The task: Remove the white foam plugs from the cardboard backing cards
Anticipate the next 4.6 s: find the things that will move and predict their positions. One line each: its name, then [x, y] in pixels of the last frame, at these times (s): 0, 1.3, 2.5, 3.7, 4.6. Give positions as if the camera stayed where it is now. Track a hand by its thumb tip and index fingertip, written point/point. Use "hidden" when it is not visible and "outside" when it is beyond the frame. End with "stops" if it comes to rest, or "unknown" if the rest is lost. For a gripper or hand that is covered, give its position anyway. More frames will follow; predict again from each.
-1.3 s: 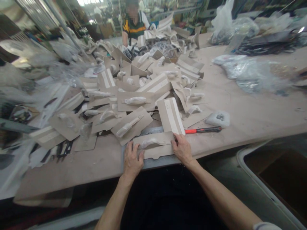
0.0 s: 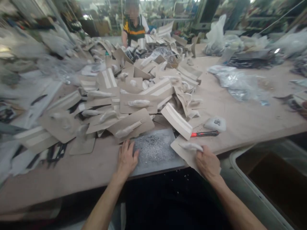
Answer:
cardboard card with white wrapped handle: [191, 152] [216, 167] [217, 168] [208, 184] [206, 109]
translucent plastic cutting board: [153, 151] [153, 151] [153, 151] [153, 152] [151, 160]
cardboard card with white wrapped handle: [131, 127] [131, 127] [131, 127] [131, 127] [127, 135]
left hand: [137, 151]/[134, 142] [148, 163]/[146, 150] [171, 173]/[173, 161] [147, 142]/[141, 134] [142, 147]/[134, 141]
right hand: [198, 149]/[198, 150] [211, 157]/[211, 159] [209, 157]/[209, 161] [198, 165]/[196, 166] [202, 114]/[208, 106]

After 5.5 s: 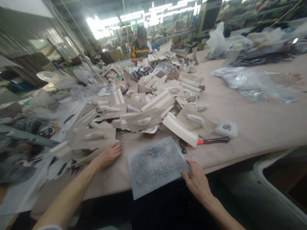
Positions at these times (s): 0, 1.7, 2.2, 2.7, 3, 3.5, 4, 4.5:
translucent plastic cutting board: [157, 166] [199, 166] [200, 161] [200, 157] [165, 176] [158, 172] [158, 165] [160, 165]
cardboard card with white wrapped handle: [94, 137] [112, 153] stops
left hand: [118, 154]/[123, 153] [146, 147]/[142, 141] [187, 161]/[180, 149] [191, 190]/[194, 181] [121, 188]/[122, 178] [137, 183]/[132, 170] [141, 175]/[135, 164] [140, 175]/[134, 163]
right hand: [184, 169]/[185, 161] [197, 150]/[212, 153] unknown

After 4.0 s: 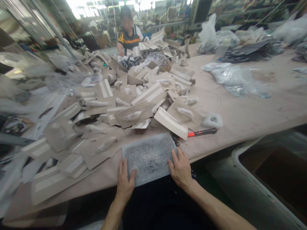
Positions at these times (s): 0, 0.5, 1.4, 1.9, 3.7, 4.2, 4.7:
cardboard card with tape stripes and handle: [171, 123] [171, 123] [171, 123] [154, 124] hidden [159, 149] hidden
small tape-wrapped metal punch: hidden hidden hidden hidden [49, 165] [45, 171] [40, 180]
left hand: [132, 169]/[126, 159] [131, 169]/[125, 158] [165, 132]/[164, 134] [153, 122]/[153, 128] [42, 168]/[52, 168] unknown
right hand: [169, 160]/[172, 150] [166, 159]/[170, 150] [204, 139]/[199, 132] [199, 137]/[196, 136] unknown

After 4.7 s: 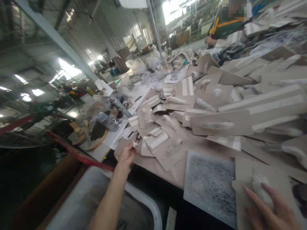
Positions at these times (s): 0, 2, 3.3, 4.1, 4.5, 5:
cardboard card with tape stripes and handle: hidden hidden [285, 217] [264, 198] outside [263, 226]
small tape-wrapped metal punch: [135, 146] hidden outside [210, 180] [203, 193] [221, 175]

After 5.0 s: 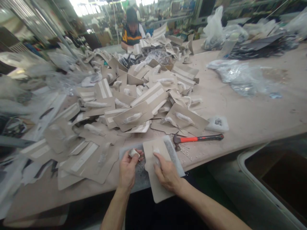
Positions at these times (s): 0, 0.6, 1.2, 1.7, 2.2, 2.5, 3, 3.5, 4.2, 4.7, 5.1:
cardboard card with tape stripes and handle: [159, 169] [162, 167] [161, 168] [161, 168] [161, 168] [161, 168] [162, 168] [165, 171] [163, 166] stops
red and black claw hammer: [196, 139] [196, 139] [197, 144] [194, 155] [183, 127] [180, 144] [192, 150] stops
small tape-wrapped metal punch: [134, 154] [147, 141] [149, 141] [153, 143] [153, 143] [153, 143] [153, 143] [134, 133] [149, 139] [151, 140] [154, 141]
left hand: [138, 153]/[136, 151] [152, 141]/[149, 139] [154, 141]/[152, 139] [156, 145]/[156, 142] [155, 145]/[156, 143] [156, 145]/[157, 142] [158, 145]/[156, 142] [141, 134]/[138, 132] [154, 139]/[153, 138] [155, 140]/[154, 139] [157, 144]/[157, 140]
right hand: [155, 165]/[152, 154] [167, 157]/[168, 144] [202, 146]/[200, 146] [191, 156]/[196, 164] [179, 137]/[182, 141] [178, 147]/[181, 149] [175, 154]/[167, 147] [162, 158]/[163, 154] [160, 155]/[161, 147] [192, 152]/[194, 153] [186, 149]/[188, 154]

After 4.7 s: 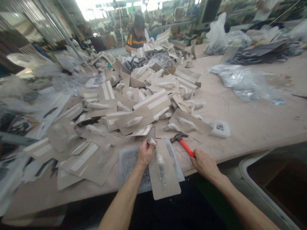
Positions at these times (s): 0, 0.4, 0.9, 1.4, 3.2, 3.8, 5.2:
cardboard card with white wrapped handle: [134, 121] [134, 121] [134, 121] [134, 121] [156, 136] [160, 174] [160, 172]
red and black claw hammer: [193, 154] [191, 155] [195, 129] [189, 150] [192, 153] stops
small tape-wrapped metal punch: [151, 142] [154, 143] [155, 144] [155, 145] [132, 148] [152, 140] [150, 144]
left hand: [155, 143]/[154, 141] [158, 146]/[157, 143] [158, 147]/[158, 144] [158, 148]/[158, 144] [136, 147]/[135, 146] [156, 142]/[155, 141] [155, 145]/[153, 143]
right hand: [193, 157]/[195, 158] [186, 153]/[188, 158] [183, 139]/[184, 142] [187, 150]/[188, 153] [172, 132]/[174, 136] [164, 198]/[165, 213] [158, 163]/[156, 154]

